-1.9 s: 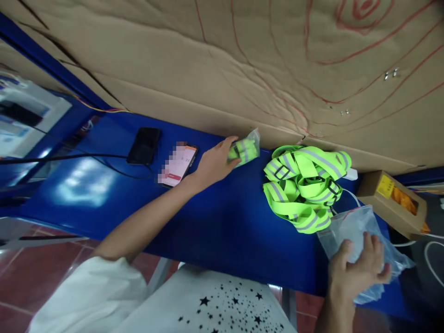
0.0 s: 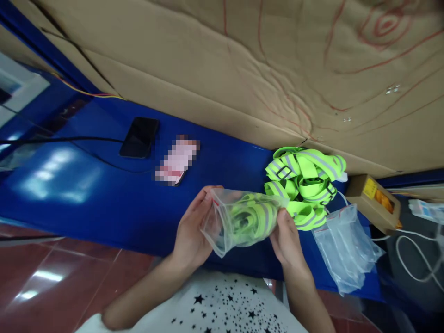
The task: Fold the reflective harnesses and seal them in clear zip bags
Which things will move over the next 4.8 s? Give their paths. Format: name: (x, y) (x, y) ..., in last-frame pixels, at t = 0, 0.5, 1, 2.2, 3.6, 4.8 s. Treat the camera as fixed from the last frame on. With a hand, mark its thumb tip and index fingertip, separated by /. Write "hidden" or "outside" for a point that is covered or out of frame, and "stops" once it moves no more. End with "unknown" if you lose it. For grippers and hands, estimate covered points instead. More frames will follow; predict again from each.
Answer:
neon green reflective harness: (251, 218) (253, 180) (254, 154) (255, 161) (239, 192) (247, 194)
clear zip bag: (241, 219) (304, 230) (361, 239) (361, 239) hidden hidden
left hand: (211, 194)/(219, 194) (250, 214)/(253, 222) (273, 173)/(272, 147) (244, 172)/(250, 160) (247, 196)/(259, 178) (253, 243)/(264, 234)

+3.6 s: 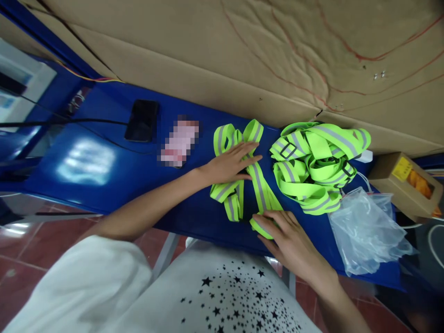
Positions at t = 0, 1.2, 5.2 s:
neon green reflective harness: (241, 174) (247, 175) (242, 219)
left hand: (251, 178)/(264, 160) (252, 224)/(264, 216) unknown
right hand: (263, 234)/(253, 219) (269, 224)/(266, 201) (353, 230)/(372, 206)

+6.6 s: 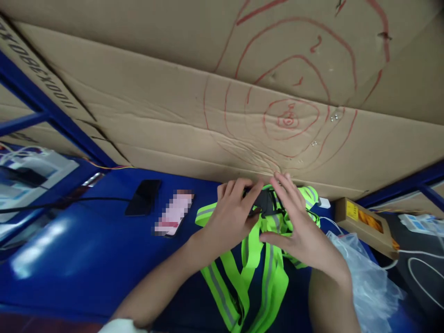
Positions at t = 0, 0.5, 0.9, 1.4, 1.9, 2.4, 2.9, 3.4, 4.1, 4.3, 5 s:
neon green reflective harness: (250, 252) (250, 266) (248, 298) (246, 292) (253, 288) (239, 274) (237, 289) (245, 267) (243, 265) (255, 252) (246, 252)
left hand: (252, 210)/(263, 182) (240, 220)/(262, 193) (243, 223)/(264, 194) (262, 244)/(260, 185) (266, 225)/(266, 233) (271, 237)/(274, 211) (279, 281)/(279, 251) (272, 269)/(277, 235) (270, 257)/(272, 239) (278, 277)/(279, 269) (269, 271)/(272, 271)
right hand: (257, 229)/(267, 180) (256, 235)/(260, 190) (251, 240)/(256, 190) (270, 230)/(278, 176) (269, 230)/(265, 214) (261, 217)/(277, 230) (266, 231)/(271, 232) (272, 213)/(269, 194) (247, 236)/(251, 200) (266, 224)/(269, 218) (257, 222)/(254, 205)

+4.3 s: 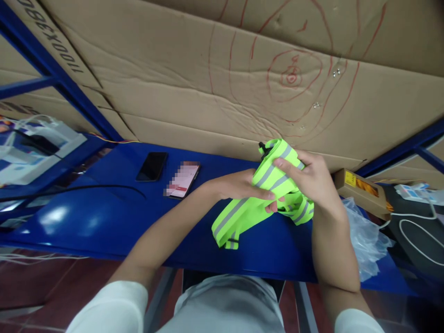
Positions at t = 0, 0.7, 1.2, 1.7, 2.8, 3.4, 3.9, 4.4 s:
neon green reflective harness: (260, 188) (252, 188) (264, 178) (265, 184) (267, 179) (274, 182) (265, 178) (262, 178)
left hand: (281, 201)/(281, 203) (274, 197)/(275, 203) (273, 202)/(278, 200) (276, 200)/(281, 203) (267, 208)/(273, 200) (275, 210)/(278, 200) (271, 201)/(269, 196) (270, 196)/(277, 187)
right hand: (271, 160)/(273, 164) (262, 161)/(259, 153) (271, 156)/(268, 156) (270, 156)/(265, 154) (276, 151)/(269, 153) (287, 146)/(283, 140) (278, 149)/(264, 153) (262, 158)/(263, 151)

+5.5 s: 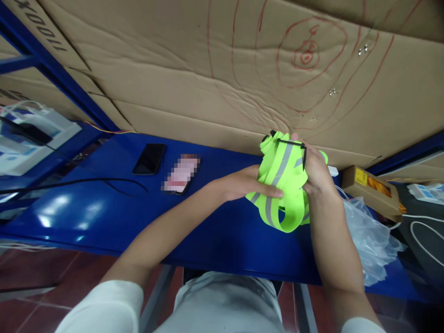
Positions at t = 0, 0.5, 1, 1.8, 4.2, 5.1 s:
neon green reflective harness: (281, 178) (281, 167) (273, 168) (281, 148) (273, 143) (265, 144)
left hand: (287, 198)/(291, 185) (277, 194)/(276, 189) (277, 187)/(277, 180) (277, 161)/(260, 140) unknown
right hand: (292, 134)/(280, 143) (292, 140)/(283, 147) (299, 143)/(281, 129) (282, 139)/(298, 126) (263, 146)/(282, 132) (254, 149)/(263, 134)

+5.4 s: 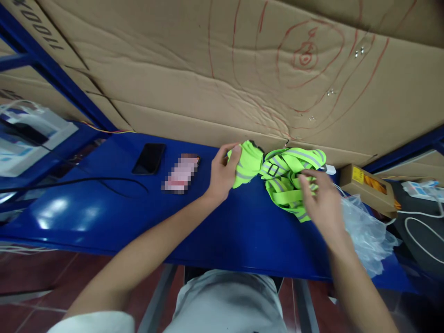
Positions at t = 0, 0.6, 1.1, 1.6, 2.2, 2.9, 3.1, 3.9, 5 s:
neon green reflective harness: (246, 162) (242, 197) (246, 202) (244, 202) (241, 191) (239, 188) (238, 183) (242, 188) (237, 179)
clear zip bag: hidden (290, 164) (268, 176) (268, 171) (251, 153) (257, 159) (257, 169) (233, 162) (239, 180)
left hand: (240, 146)/(243, 148) (243, 192)/(245, 181) (249, 197)/(247, 187) (248, 193)/(246, 194) (239, 180)/(235, 178) (236, 178)/(233, 178) (231, 174)/(230, 175) (237, 178)/(236, 167) (243, 183)/(247, 182)
right hand: (301, 179)/(301, 173) (276, 190)/(271, 184) (260, 191)/(256, 190) (262, 193)/(254, 189) (258, 194)/(259, 187) (253, 200)/(252, 204) (244, 203)/(244, 209) (245, 197)/(246, 194) (252, 197)/(260, 182)

